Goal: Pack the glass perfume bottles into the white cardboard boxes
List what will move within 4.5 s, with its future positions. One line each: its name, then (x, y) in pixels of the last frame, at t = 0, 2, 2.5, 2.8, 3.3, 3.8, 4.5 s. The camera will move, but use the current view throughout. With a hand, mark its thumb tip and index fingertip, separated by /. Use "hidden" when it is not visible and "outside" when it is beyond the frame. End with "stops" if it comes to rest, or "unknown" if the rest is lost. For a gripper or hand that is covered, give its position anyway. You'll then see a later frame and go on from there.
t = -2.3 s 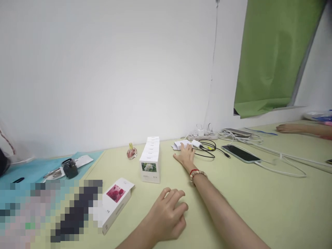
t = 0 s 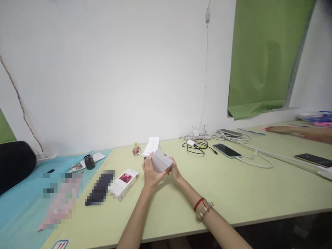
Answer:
white cardboard insert: (161, 161) (159, 166) (158, 169) (158, 167) (160, 167) (159, 166) (158, 165)
left hand: (167, 169)/(153, 154) (165, 172)/(151, 158) (159, 176)/(153, 160) (160, 176)/(152, 161) (161, 177)/(153, 162) (164, 173)/(151, 162) (165, 173)/(150, 162)
right hand: (170, 159)/(165, 164) (157, 179)/(154, 168) (161, 168)/(159, 167) (161, 167)/(160, 169) (162, 166)/(162, 166) (162, 165)/(163, 169) (160, 171)/(157, 164)

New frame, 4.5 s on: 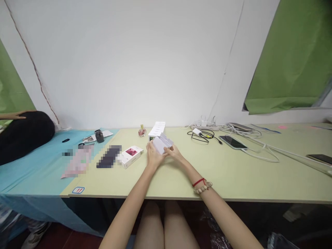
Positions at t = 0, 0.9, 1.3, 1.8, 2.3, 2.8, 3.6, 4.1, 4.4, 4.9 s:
white cardboard insert: (162, 144) (166, 146) (167, 145) (173, 142) (175, 142) (169, 144) (175, 135) (168, 134) (166, 135) (164, 135)
white perfume box with red flower: (130, 156) (130, 156) (130, 156) (130, 156) (129, 155) (147, 149) (158, 153) (160, 156) (158, 156) (158, 158)
left hand: (168, 152)/(155, 141) (170, 157)/(161, 143) (169, 156)/(162, 141) (161, 149)/(157, 140) (140, 155)/(133, 145) (144, 140)/(149, 140) (153, 147)/(154, 145) (159, 149)/(154, 142) (162, 155)/(159, 149) (163, 157)/(161, 152)
right hand: (164, 148)/(161, 144) (163, 150)/(161, 142) (162, 153)/(161, 144) (168, 145)/(169, 142) (173, 142)/(172, 140) (166, 145)/(167, 143) (172, 137)/(173, 139) (166, 138)/(172, 132) (166, 138)/(169, 132) (167, 136)/(171, 129)

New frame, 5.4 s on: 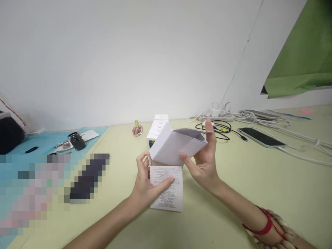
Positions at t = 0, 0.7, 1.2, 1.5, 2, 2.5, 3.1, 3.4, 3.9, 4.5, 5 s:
white cardboard insert: (175, 146) (177, 150) (172, 154) (174, 155) (166, 161) (164, 163) (163, 158) (162, 159) (162, 157) (162, 155) (162, 158)
white perfume box with red flower: (167, 187) (166, 180) (164, 181) (165, 183) (165, 179) (165, 178) (164, 177) (162, 177) (163, 178) (162, 173) (163, 175)
left hand: (171, 178)/(152, 156) (168, 179)/(151, 157) (167, 177)/(150, 159) (170, 180)/(152, 158) (169, 180)/(152, 157) (165, 176)/(160, 166) (157, 170)/(152, 167) (155, 166)/(150, 164) (157, 166)/(152, 163) (157, 165)/(157, 154) (160, 168)/(158, 152)
right hand: (183, 153)/(208, 123) (187, 154)/(200, 133) (184, 157)/(192, 142) (194, 152)/(190, 141) (179, 157)/(175, 154) (178, 159)/(174, 159) (172, 158)/(170, 157) (172, 161)/(173, 158) (176, 157)/(175, 155) (176, 156)/(176, 148) (175, 161)/(171, 160)

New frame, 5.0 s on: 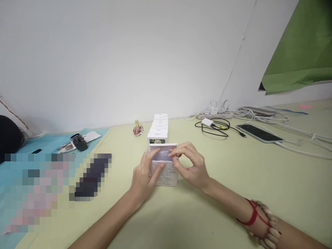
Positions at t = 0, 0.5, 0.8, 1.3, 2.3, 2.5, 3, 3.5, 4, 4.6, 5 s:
white cardboard insert: (163, 156) (163, 157) (165, 158) (164, 157) (163, 158) (163, 157) (165, 160) hidden hidden (165, 163) (165, 162)
left hand: (161, 165)/(158, 150) (161, 166)/(150, 152) (162, 167)/(151, 155) (159, 165)/(151, 153) (158, 166)/(160, 159) (158, 166)/(161, 159) (157, 166)/(161, 161) (157, 165)/(158, 164) (160, 167)/(160, 161) (160, 167)/(162, 165) (159, 167)/(164, 165)
right hand: (175, 157)/(171, 157) (176, 158)/(173, 154) (180, 154)/(173, 152) (180, 153)/(172, 151) (176, 158)/(171, 157) (178, 157)/(177, 149) (175, 155)/(168, 151) (173, 159)/(166, 156) (173, 158)/(165, 155) (173, 161)/(164, 157) (173, 160)/(166, 153)

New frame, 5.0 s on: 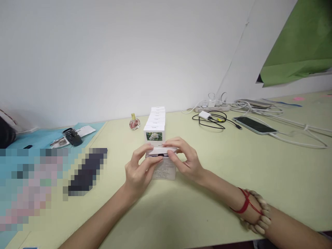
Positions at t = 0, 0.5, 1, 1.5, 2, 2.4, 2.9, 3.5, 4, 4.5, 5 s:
white perfume box with red flower: (162, 165) (161, 164) (160, 161) stops
left hand: (156, 160)/(161, 158) (157, 160)/(156, 158) (155, 159)/(160, 154) (154, 157)/(158, 155) (155, 157)/(155, 153) (157, 156)/(154, 152) (160, 158)/(156, 154) stops

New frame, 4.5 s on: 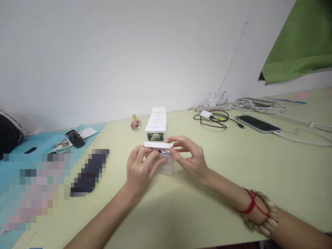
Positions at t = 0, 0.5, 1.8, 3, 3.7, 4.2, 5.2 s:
white cardboard insert: (162, 151) hidden hidden hidden (161, 154) (160, 152) (155, 152)
white perfume box with red flower: (160, 160) (160, 160) (164, 157) (150, 160) (160, 158) (159, 159) (156, 161)
left hand: (161, 158)/(159, 154) (160, 157)/(157, 155) (164, 159)/(156, 142) (166, 167)/(156, 145) (162, 166)/(152, 152) (159, 164)/(157, 154) (158, 161)/(147, 154)
right hand: (170, 152)/(168, 142) (170, 151)/(164, 148) (169, 153)/(166, 139) (162, 158)/(156, 158) (172, 151)/(166, 151) (174, 151)/(169, 150) (171, 144)/(169, 142)

